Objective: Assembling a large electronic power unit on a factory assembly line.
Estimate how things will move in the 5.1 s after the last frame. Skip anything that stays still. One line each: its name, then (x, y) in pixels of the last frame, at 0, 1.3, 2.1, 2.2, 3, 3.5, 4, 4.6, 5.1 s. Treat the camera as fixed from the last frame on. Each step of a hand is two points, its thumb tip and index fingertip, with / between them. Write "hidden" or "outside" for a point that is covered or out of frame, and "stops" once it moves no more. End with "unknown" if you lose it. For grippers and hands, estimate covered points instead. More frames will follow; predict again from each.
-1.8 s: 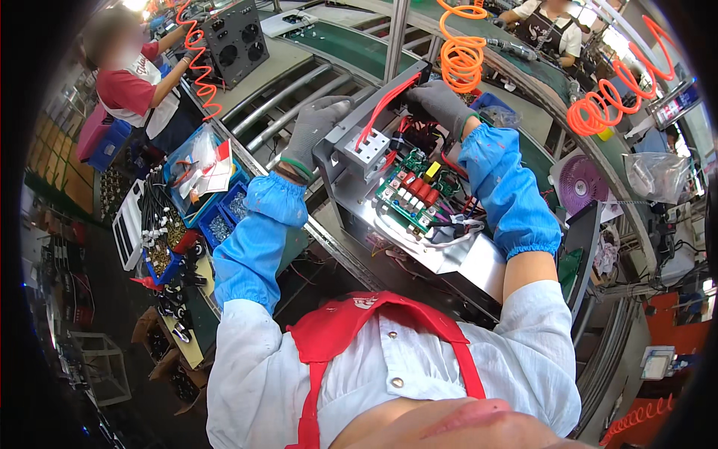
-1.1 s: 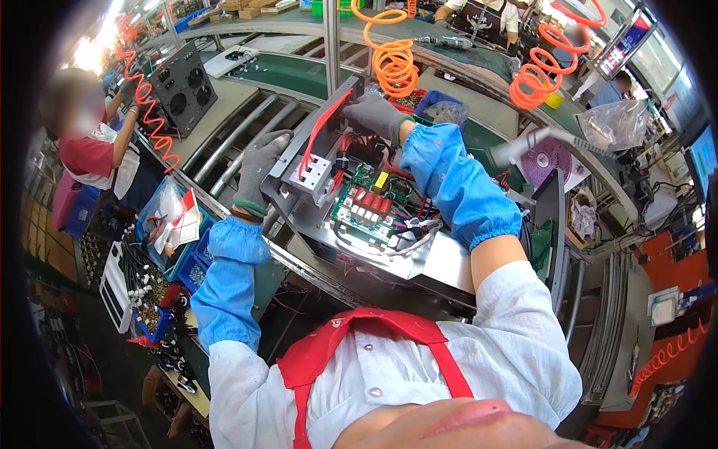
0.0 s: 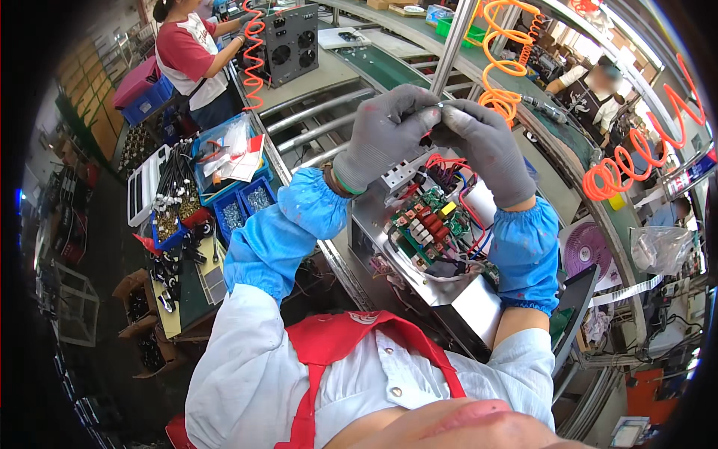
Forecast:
left hand: (435, 116)/(436, 101) (373, 141)/(383, 143) (357, 136)/(367, 137) (349, 129)/(361, 130) (396, 111)/(399, 99) (385, 132)/(386, 127) (387, 131)/(388, 128) (359, 146)/(363, 145) (217, 213)/(219, 214)
right hand: (453, 109)/(437, 112) (448, 138)/(447, 132) (455, 133)/(454, 134) (455, 124)/(453, 125) (459, 112)/(455, 117) (451, 129)/(455, 132) (452, 133)/(452, 136) (470, 133)/(466, 136) (470, 120)/(463, 123)

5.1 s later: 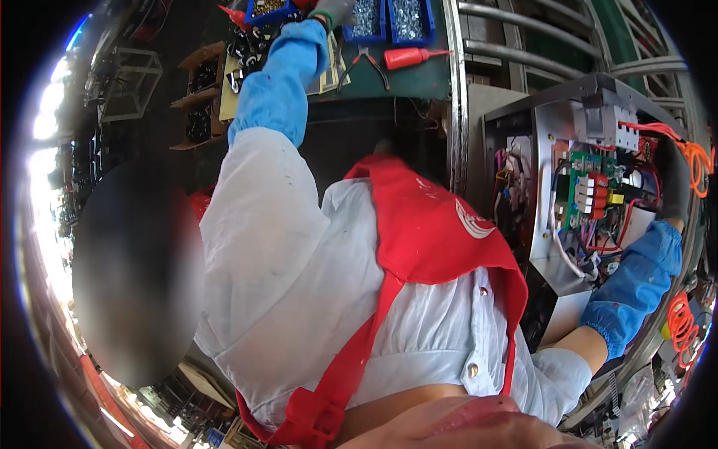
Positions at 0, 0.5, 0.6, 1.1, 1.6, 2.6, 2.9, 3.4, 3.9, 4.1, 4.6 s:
pneumatic screwdriver with long bit: hidden hidden hidden hidden (698, 252) (691, 261) (630, 343) (641, 311) (642, 277) (643, 273) (643, 271)
left hand: (354, 3)/(355, 5) (555, 28)/(552, 20) (610, 86)/(615, 64) (623, 132)/(639, 122) (623, 139)/(632, 123) unknown
right hand: (670, 143)/(663, 136) (662, 153)/(661, 141) (659, 152)/(657, 143) unknown

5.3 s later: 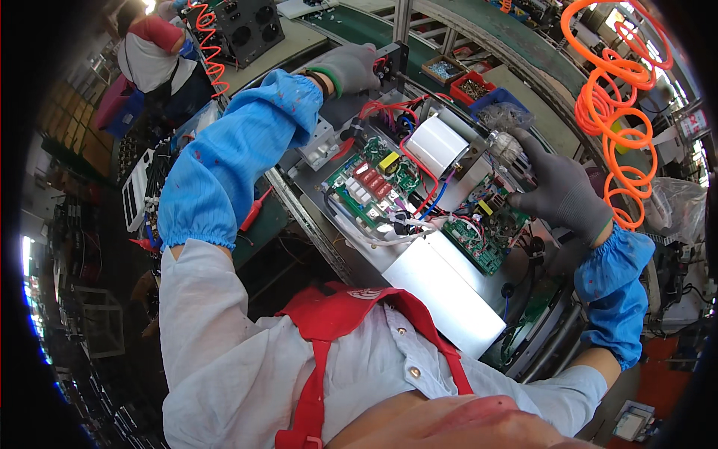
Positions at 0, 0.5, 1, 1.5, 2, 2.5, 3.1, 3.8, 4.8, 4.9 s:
pneumatic screwdriver with long bit: (510, 156) (506, 160) (504, 159) (493, 162) (498, 173) (492, 171) (486, 165) (548, 95) hidden hidden
left hand: (378, 82)/(363, 64) (377, 81)/(363, 63) (378, 81)/(366, 63) (377, 80)/(364, 64) (368, 74)/(381, 56) (359, 71)/(379, 66) (357, 71)/(377, 64) (342, 96)/(351, 68) (307, 144)/(307, 141) (274, 183)/(272, 178)
right hand: (522, 199)/(518, 130) (516, 201)/(513, 134) (515, 200)/(511, 132) (507, 202)/(502, 137) (507, 216)/(507, 146) (503, 212)/(499, 144) (497, 211)/(496, 142) (535, 102)/(540, 97) (527, 55)/(534, 48) (510, 50)/(519, 41)

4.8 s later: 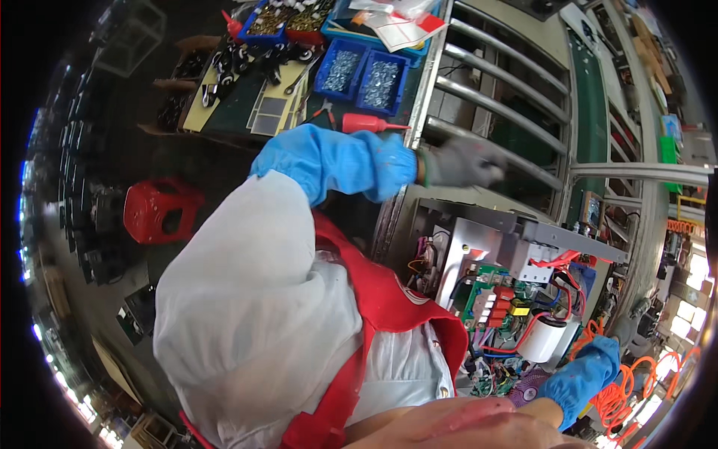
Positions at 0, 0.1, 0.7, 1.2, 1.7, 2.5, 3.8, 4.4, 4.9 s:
red squeeze bottle with nozzle: (363, 123) (363, 123) (408, 121) (541, 355) (573, 323) (571, 329) (547, 338) (551, 362) (581, 370)
left hand: (498, 178)/(498, 168) (424, 135)/(427, 126) (407, 132)/(409, 125) (547, 357)/(539, 353) (584, 307)/(575, 312) (580, 307)/(571, 314) (558, 305)/(544, 315) (543, 322)/(557, 289) (580, 350)/(583, 327)
right hand: (630, 309)/(636, 311) (631, 302)/(640, 304) (594, 348)/(602, 339) (558, 350)/(529, 346) (594, 316)/(571, 316) (594, 319)/(571, 316) (575, 321)/(557, 320) (632, 257)/(617, 242) (626, 252)/(605, 243)

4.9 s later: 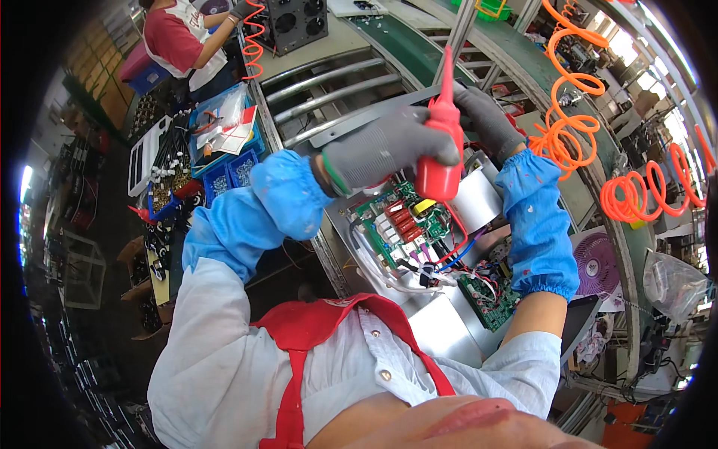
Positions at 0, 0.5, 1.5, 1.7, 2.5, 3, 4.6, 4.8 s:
open metal power unit with circuit boards: (432, 236) (432, 236) (432, 236) (432, 236) (446, 254) (436, 281) (387, 224) (409, 235)
red squeeze bottle with nozzle: (440, 152) (447, 185) (277, 210) (270, 201) stops
left hand: (456, 155)/(462, 147) (453, 205)/(449, 170) (285, 206)/(280, 197) (293, 164)/(294, 153) (475, 83)/(485, 95) (423, 92)/(434, 101) (313, 89)/(325, 94) (314, 100)/(331, 112)
right hand: (452, 81)/(446, 101) (444, 103)/(447, 106) (462, 111)/(467, 99) (448, 120)/(465, 98) (469, 379)/(487, 368) (502, 387)/(515, 374) (552, 276)/(561, 269) (473, 338)/(489, 329)

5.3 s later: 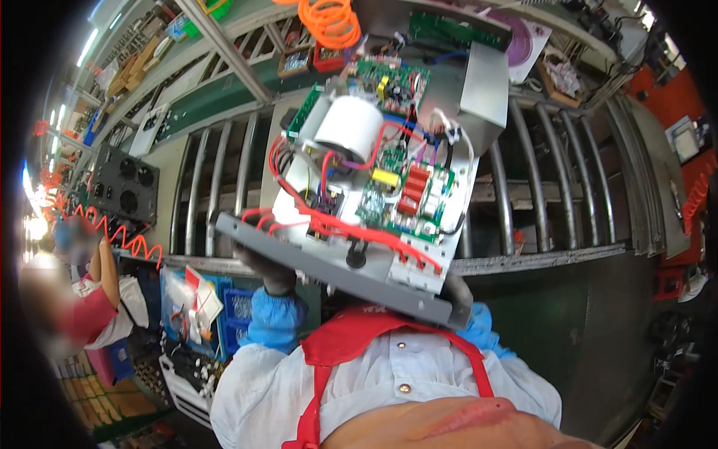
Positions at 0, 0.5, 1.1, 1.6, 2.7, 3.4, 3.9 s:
open metal power unit with circuit boards: (387, 174) (425, 177) (448, 218) (489, 175) (401, 201) stops
left hand: (240, 235)/(251, 213) (318, 187)/(319, 166) (350, 151)/(367, 158) (467, 198)/(436, 180) (331, 248)/(320, 247) (275, 365)/(272, 366) (245, 392)/(243, 390)
right hand: (411, 288)/(432, 260) (537, 190)/(542, 171) (543, 185)/(542, 150) (586, 132)/(563, 112) (513, 193)/(493, 173) (333, 352)/(330, 344) (294, 389)/(293, 381)

